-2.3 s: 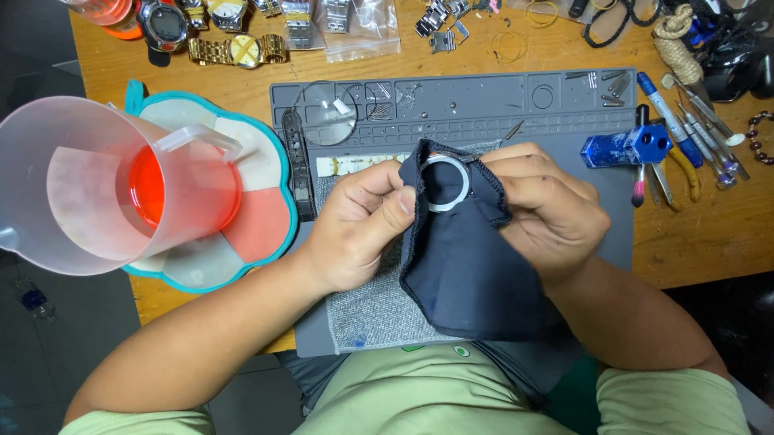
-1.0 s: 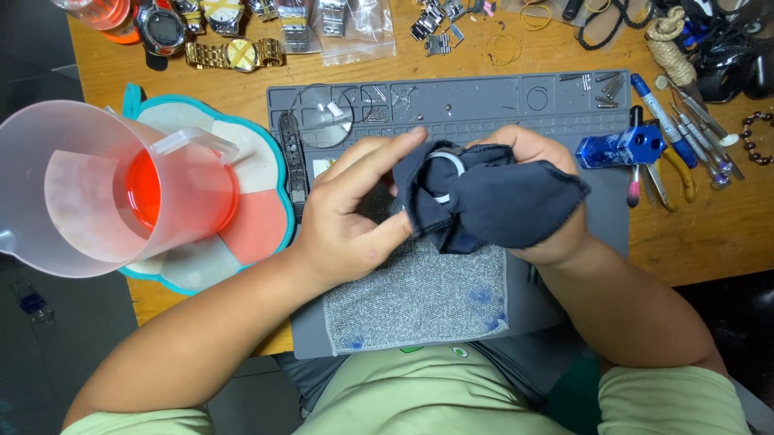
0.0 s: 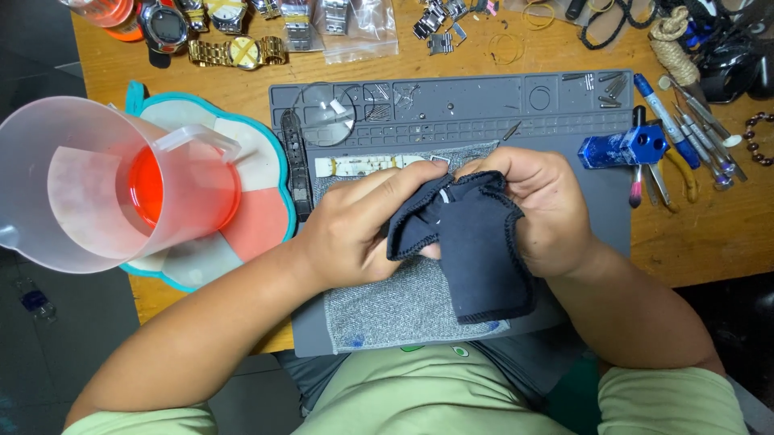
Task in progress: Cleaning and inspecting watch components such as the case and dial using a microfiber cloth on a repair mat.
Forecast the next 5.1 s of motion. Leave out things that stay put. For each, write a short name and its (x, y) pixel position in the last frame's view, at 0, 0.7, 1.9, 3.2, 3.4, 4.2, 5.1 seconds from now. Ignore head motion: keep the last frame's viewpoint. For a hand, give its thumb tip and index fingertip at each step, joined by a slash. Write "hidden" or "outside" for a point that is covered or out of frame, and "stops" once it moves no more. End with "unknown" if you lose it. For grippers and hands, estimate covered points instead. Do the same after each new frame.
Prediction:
dark navy microfiber cloth: (469, 242) (445, 203) (481, 229) (466, 211) (466, 208) (458, 179) (432, 237)
silver watch case ring: (444, 199) hidden (452, 207) (397, 165) (405, 179) (414, 170) (426, 179)
left hand: (438, 252)/(435, 168) (405, 197)/(422, 165) (445, 240)/(455, 171) (395, 207)/(407, 131) (411, 213)/(416, 142) (402, 178)/(431, 132) (415, 189)/(432, 171)
right hand: (463, 217)/(470, 198) (472, 206)/(503, 180) (470, 195)/(481, 186) (487, 178)/(473, 170) (462, 209)/(453, 178) (467, 165)/(493, 163) (451, 214)/(442, 202)

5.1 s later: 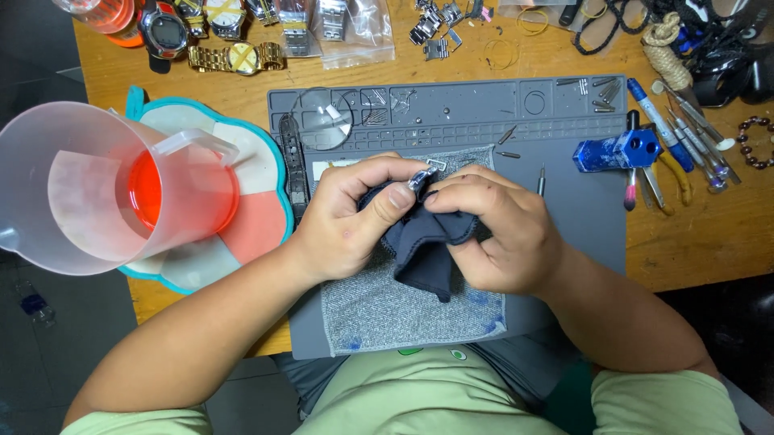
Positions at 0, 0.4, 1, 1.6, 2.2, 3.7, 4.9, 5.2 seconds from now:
dark navy microfiber cloth: (426, 238) (417, 246) (479, 251) (462, 247) (438, 236) (452, 219) (451, 204) (454, 198)
silver watch case ring: (420, 181) (428, 191) (422, 208) (414, 192) (412, 186) (436, 194) hidden hidden
left hand: (408, 191)/(426, 174) (421, 206)/(434, 177) (429, 245)/(434, 175) (418, 226)/(412, 161) (410, 220)/(414, 158) (434, 232)/(428, 203) (433, 224)/(435, 192) (422, 212)/(436, 189)
right hand: (445, 215)/(435, 203) (444, 225)/(437, 218) (475, 235)/(471, 186) (461, 169)/(437, 220) (434, 235)/(456, 181) (440, 217)/(458, 181) (435, 203)/(432, 160) (432, 213)/(429, 151)

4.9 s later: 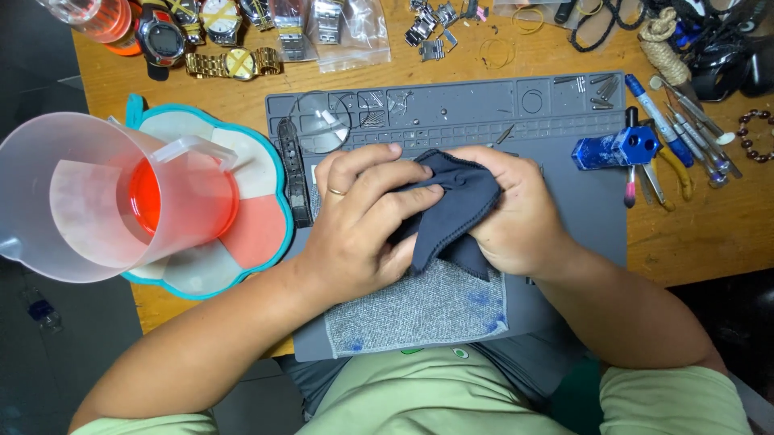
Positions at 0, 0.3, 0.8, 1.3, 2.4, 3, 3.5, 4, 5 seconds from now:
dark navy microfiber cloth: (450, 205) (453, 199) (456, 208) (456, 211) (457, 206) (415, 211) (416, 211) (446, 191) (403, 246)
silver watch case ring: hidden hidden hidden hidden (427, 184) (397, 171) (404, 177) (413, 177) (392, 159)
left hand: (432, 226)/(434, 194) (421, 215)/(435, 191) (427, 224)/(435, 197) (411, 213)/(422, 202) (426, 215)/(424, 168) (400, 183)/(412, 160) (412, 195)/(422, 165) (399, 197)/(419, 168) (388, 173)/(403, 130)
right hand: (435, 205)/(430, 162) (432, 215)/(428, 153) (435, 209)/(440, 165) (436, 205)/(435, 174) (467, 200)/(449, 158) (439, 215)/(429, 186) (432, 219)/(435, 190) (454, 200)/(457, 192) (434, 256)/(429, 246)

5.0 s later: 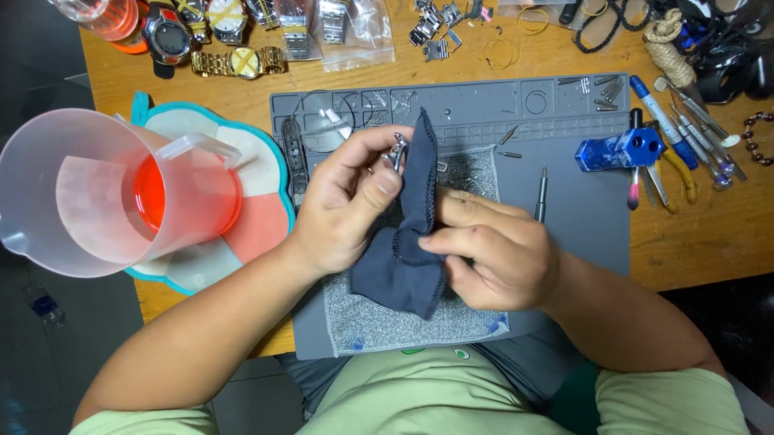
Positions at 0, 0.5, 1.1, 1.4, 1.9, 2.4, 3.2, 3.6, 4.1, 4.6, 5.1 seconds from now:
dark navy microfiber cloth: (406, 242) (653, 175) (603, 227) (569, 190) (564, 187) (634, 200) (449, 185) (444, 198) (439, 199) (434, 220) (431, 211)
silver watch case ring: (397, 155) (412, 252) (400, 249) (397, 247) (397, 247) (397, 247) (397, 247) (397, 247) (397, 247) hidden hidden
clear round watch crystal: hidden (371, 200) (371, 200) (377, 205) (390, 215) (409, 231) (464, 171) (460, 176) (456, 182) (442, 190) (428, 198)
left hand: (393, 168)/(407, 126) (410, 230)/(417, 250) (398, 240)/(378, 246) (385, 223)/(353, 213) (389, 216)/(366, 198) (421, 262)/(385, 218) (412, 220)/(381, 126) (402, 201)/(413, 204) (389, 209)/(419, 208) (422, 217)/(418, 181) (411, 204)/(413, 200)
right hand: (437, 252)/(432, 242) (636, 151)/(610, 139) (639, 214)/(609, 185) (591, 194)/(606, 153) (574, 203)/(564, 165) (581, 169)/(532, 178) (449, 183)/(446, 145) (474, 159)/(443, 149) (475, 173)/(453, 186) (447, 187)/(454, 182) (433, 191)/(437, 197)

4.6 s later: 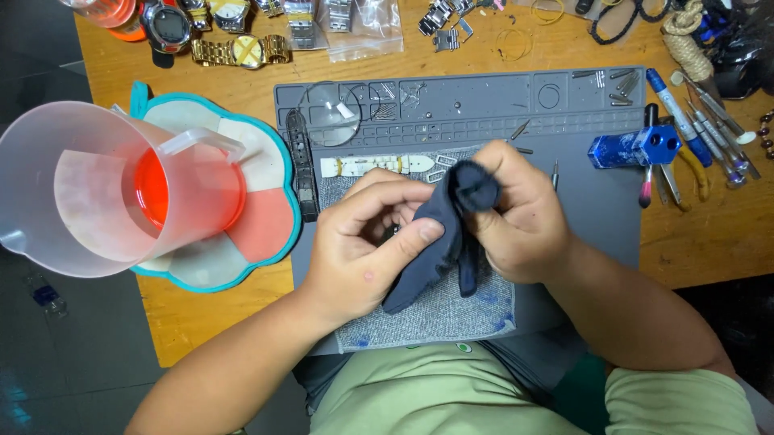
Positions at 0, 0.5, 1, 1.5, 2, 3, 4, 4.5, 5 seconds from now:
dark navy microfiber cloth: (445, 230) (442, 220) (446, 219) (441, 228) (441, 233) (430, 225) (447, 230) (425, 223) (437, 238)
clear round watch crystal: (453, 199) (439, 206) (432, 208) (435, 210) (438, 211) (432, 211) (423, 208) (417, 206) (428, 215)
left hand: (433, 227)/(430, 190) (422, 214)/(424, 210) (414, 212)/(419, 211) (422, 217)/(431, 205) (410, 214)/(425, 220) (412, 208)/(412, 222) (420, 222)/(428, 213) (400, 213)/(422, 199) (406, 219)/(416, 204)
right hand: (457, 195)/(465, 189) (445, 200)/(448, 206) (438, 216)/(435, 196) (450, 206)/(454, 204) (457, 211)/(455, 217) (447, 212)/(447, 205) (449, 202)/(449, 209) (441, 215)/(443, 209) (441, 209)/(443, 214)

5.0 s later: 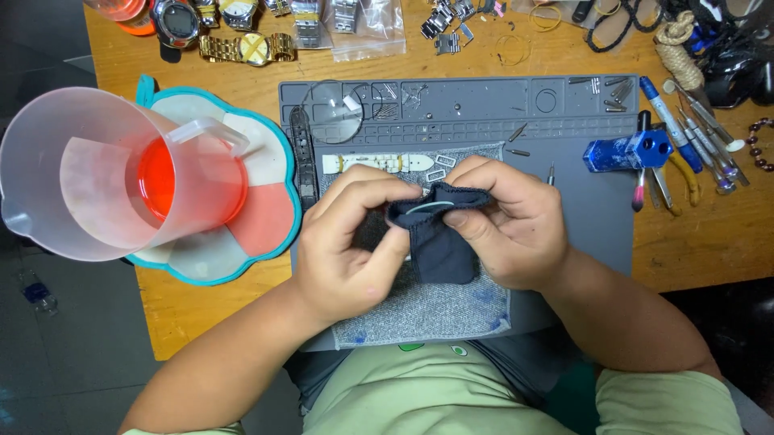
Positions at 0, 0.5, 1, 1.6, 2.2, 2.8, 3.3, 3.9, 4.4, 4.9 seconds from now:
dark navy microfiber cloth: (438, 230) (440, 227) (437, 219) (443, 230) (428, 226) (434, 238) (434, 246) (432, 238) (427, 213) (440, 211)
left hand: (409, 209)/(419, 195) (408, 207)/(422, 202) (415, 213)/(428, 200) (416, 225)/(433, 210) (416, 219)/(421, 186) (426, 230)/(421, 196) (425, 230)/(421, 215) (424, 230)/(418, 210) (415, 216)/(417, 187) (425, 224)/(424, 205)
right hand: (442, 202)/(444, 207) (441, 200)/(450, 207) (440, 210)/(442, 198) (453, 219)/(451, 209) (425, 240)/(444, 189) (429, 262)/(451, 201) (435, 255)/(449, 217) (433, 257)/(453, 206) (423, 253)/(445, 196) (434, 244)/(459, 191)

